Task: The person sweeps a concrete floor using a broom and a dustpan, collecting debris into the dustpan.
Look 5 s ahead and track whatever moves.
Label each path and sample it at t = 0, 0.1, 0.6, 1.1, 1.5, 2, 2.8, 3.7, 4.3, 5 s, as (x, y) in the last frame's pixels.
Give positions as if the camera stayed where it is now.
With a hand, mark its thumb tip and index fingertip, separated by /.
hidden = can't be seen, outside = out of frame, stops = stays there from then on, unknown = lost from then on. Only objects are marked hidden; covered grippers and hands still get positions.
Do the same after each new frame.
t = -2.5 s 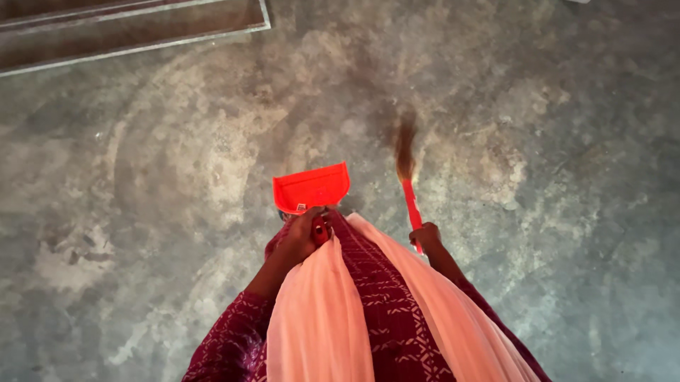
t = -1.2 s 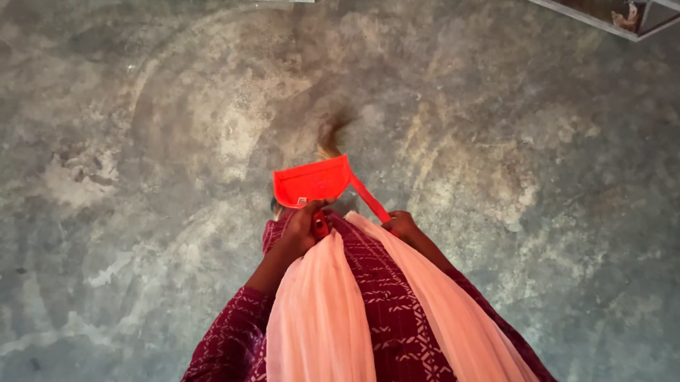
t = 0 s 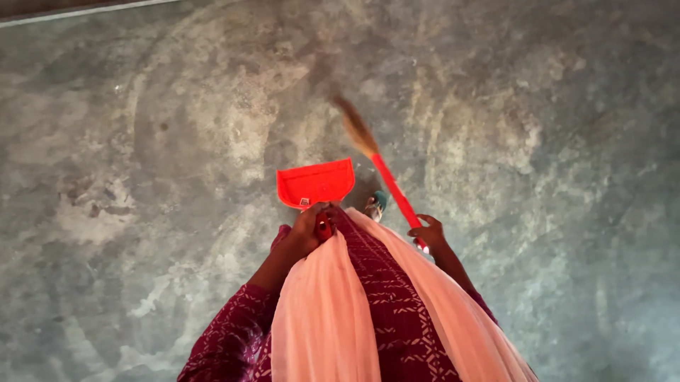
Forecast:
red plastic dustpan: (316, 186) (316, 186) (318, 186) (320, 177) (311, 178) (315, 181) (322, 187) (324, 187) (330, 192) (329, 188)
grass broom with red handle: (377, 161) (395, 166) (361, 184) (399, 169) (370, 184) (382, 163) (357, 150) (369, 157) (375, 170) (388, 202)
left hand: (325, 204)/(329, 206) (325, 204)/(330, 208) (327, 204)/(332, 208) (325, 194)/(329, 195) (318, 195)/(321, 196) (323, 197)/(329, 200) (330, 204)/(337, 205) (335, 200)/(345, 201) (338, 211)/(340, 214) (332, 206)/(340, 210)
right hand: (407, 231)/(414, 212) (411, 233)/(419, 216) (390, 239)/(395, 224) (411, 238)/(419, 223) (392, 231)/(396, 221) (403, 229)/(409, 215) (400, 206)/(401, 190) (410, 216)/(411, 198) (413, 244)/(421, 225) (402, 260)/(409, 245)

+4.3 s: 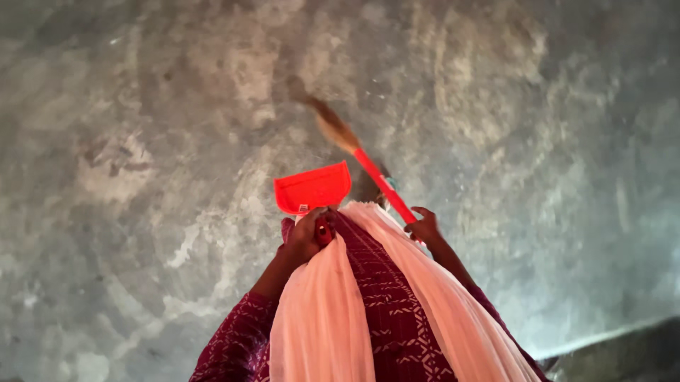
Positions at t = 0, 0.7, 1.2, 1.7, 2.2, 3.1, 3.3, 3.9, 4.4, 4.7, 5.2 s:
red plastic dustpan: (313, 190) (312, 186) (291, 185) (290, 185) (291, 182) (294, 182) (296, 182) (292, 186) (291, 180) (291, 186) (294, 181)
grass broom with red handle: (360, 156) (377, 187) (362, 164) (333, 175) (351, 152) (337, 154) (333, 164) (352, 128) (322, 123) (366, 106) (325, 132)
left hand: (324, 209)/(326, 211) (317, 204)/(325, 207) (300, 203)/(307, 206) (298, 200)/(304, 202) (301, 196)/(312, 195) (308, 192)/(319, 191) stops
right hand: (405, 228)/(412, 207) (397, 244)/(402, 227) (394, 240)/(398, 217) (367, 217)/(369, 205) (385, 210)/(387, 194) (381, 198)/(381, 182) (376, 195)/(372, 178) (385, 172)/(386, 155) (383, 165)/(382, 146) (397, 158)/(400, 140) (389, 173)/(385, 155)

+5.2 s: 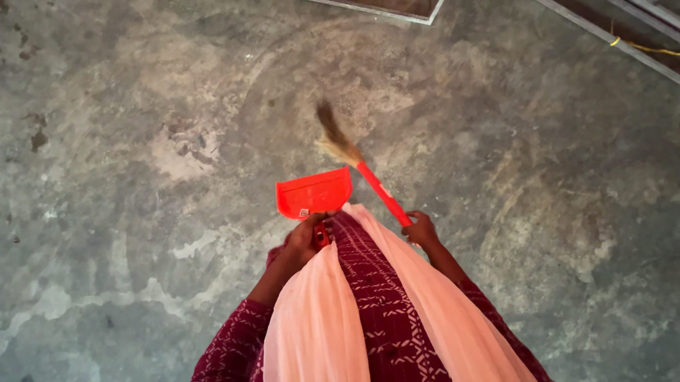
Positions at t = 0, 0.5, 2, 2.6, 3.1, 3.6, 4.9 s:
red plastic dustpan: (314, 195) (302, 203) (295, 198) (285, 208) (291, 199) (298, 194) (294, 186)
grass broom with red handle: (362, 169) (410, 167) (389, 144) (401, 115) (350, 132) (349, 165) (356, 171)
left hand: (322, 215)/(332, 216) (309, 219)/(321, 218) (305, 214)/(315, 215) (296, 223)/(306, 223) (304, 216)/(314, 216) (308, 211)/(317, 213) (297, 206)/(307, 210)
right hand: (403, 230)/(406, 213) (416, 220)/(423, 209) (412, 218)/(420, 199) (413, 155)/(418, 154) (384, 189)/(388, 175) (379, 226)/(384, 207) (375, 240)/(383, 226)

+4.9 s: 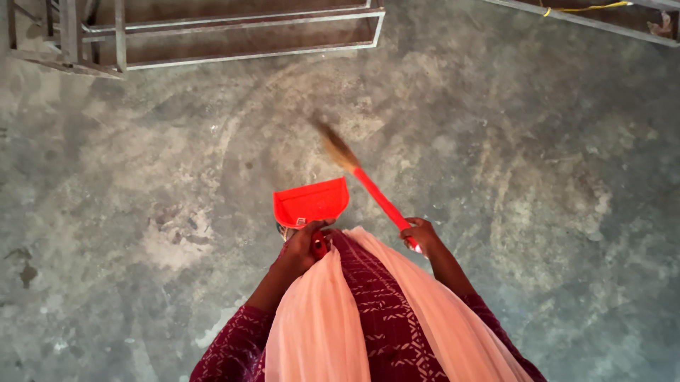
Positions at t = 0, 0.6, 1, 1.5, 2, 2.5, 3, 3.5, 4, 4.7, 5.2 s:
red plastic dustpan: (311, 205) (300, 217) (309, 211) (317, 205) (321, 217) (321, 217) (311, 214) (314, 227) (317, 200) (327, 200) (319, 219)
grass broom with red handle: (360, 175) (337, 184) (373, 170) (352, 177) (389, 186) (347, 189) (367, 205) (369, 191) (403, 140) (404, 147) (375, 199)
left hand: (320, 221)/(329, 223) (309, 231)/(319, 230) (316, 224)/(327, 223) (333, 219)/(341, 217) (332, 231)/(342, 231) (335, 230)/(346, 231) (325, 230)/(332, 232) (319, 246)/(327, 246) (318, 223)/(323, 223) (323, 223)/(329, 224) (318, 239)/(325, 240)
right hand: (398, 233)/(401, 219) (386, 229)/(384, 213) (404, 223)/(405, 206) (400, 214)/(395, 199) (414, 235)/(416, 220) (405, 243)/(404, 224) (402, 251)/(403, 235) (393, 251)/(395, 237) (438, 213)/(439, 194) (429, 216)/(436, 199) (396, 247)/(395, 239)

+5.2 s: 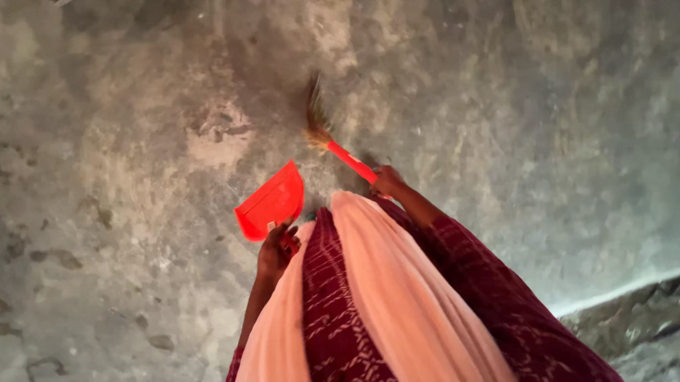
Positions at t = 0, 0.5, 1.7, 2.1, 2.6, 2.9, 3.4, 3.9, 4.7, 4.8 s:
red plastic dustpan: (272, 205) (270, 200) (258, 195) (259, 191) (255, 193) (261, 193) (249, 194) (250, 186) (241, 204) (241, 208)
grass broom with red handle: (334, 147) (366, 135) (301, 156) (313, 123) (293, 152) (296, 115) (262, 130) (293, 93) (287, 91) (296, 96)
left hand: (278, 227)/(288, 221) (281, 220)/(292, 215) (277, 208)/(288, 199) (276, 203)/(288, 194) (275, 203)/(287, 196) (281, 203)/(291, 197) (269, 202)/(279, 191) (271, 194)/(281, 185) (262, 210)/(274, 200) (262, 212)/(272, 204)
right hand: (371, 191)/(369, 182) (401, 187)/(402, 172) (365, 176)/(358, 161) (369, 163)/(365, 146) (352, 170)/(346, 155) (358, 152)/(354, 137) (336, 142)/(327, 128) (354, 130)/(349, 113) (350, 132)/(346, 114) (351, 136)/(347, 117)

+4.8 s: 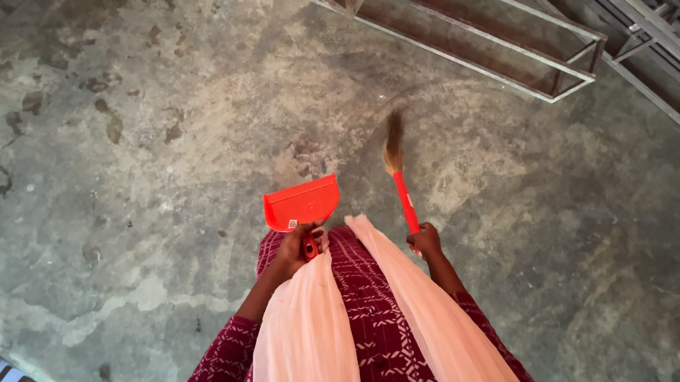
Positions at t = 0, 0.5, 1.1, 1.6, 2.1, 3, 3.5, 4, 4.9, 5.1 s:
grass broom with red handle: (398, 178) (349, 177) (371, 183) (400, 156) (427, 135) (347, 193) (362, 198) (364, 186) (343, 191) (343, 183)
left hand: (311, 223)/(321, 225) (305, 223)/(316, 225) (299, 220)/(310, 223) (313, 217)/(320, 220) (307, 218)/(314, 222) (313, 225)/(323, 228) (306, 227)/(317, 231) (297, 221)/(308, 226) (296, 215)/(307, 219) (296, 215)/(308, 218)
right hand: (406, 238)/(415, 224) (384, 250)/(389, 231) (383, 237)/(392, 222) (410, 224)/(419, 209) (426, 170)/(429, 169) (372, 248)/(375, 244) (368, 258)/(374, 261) (363, 254)/(366, 253) (348, 216)/(351, 222) (366, 226)/(368, 232)

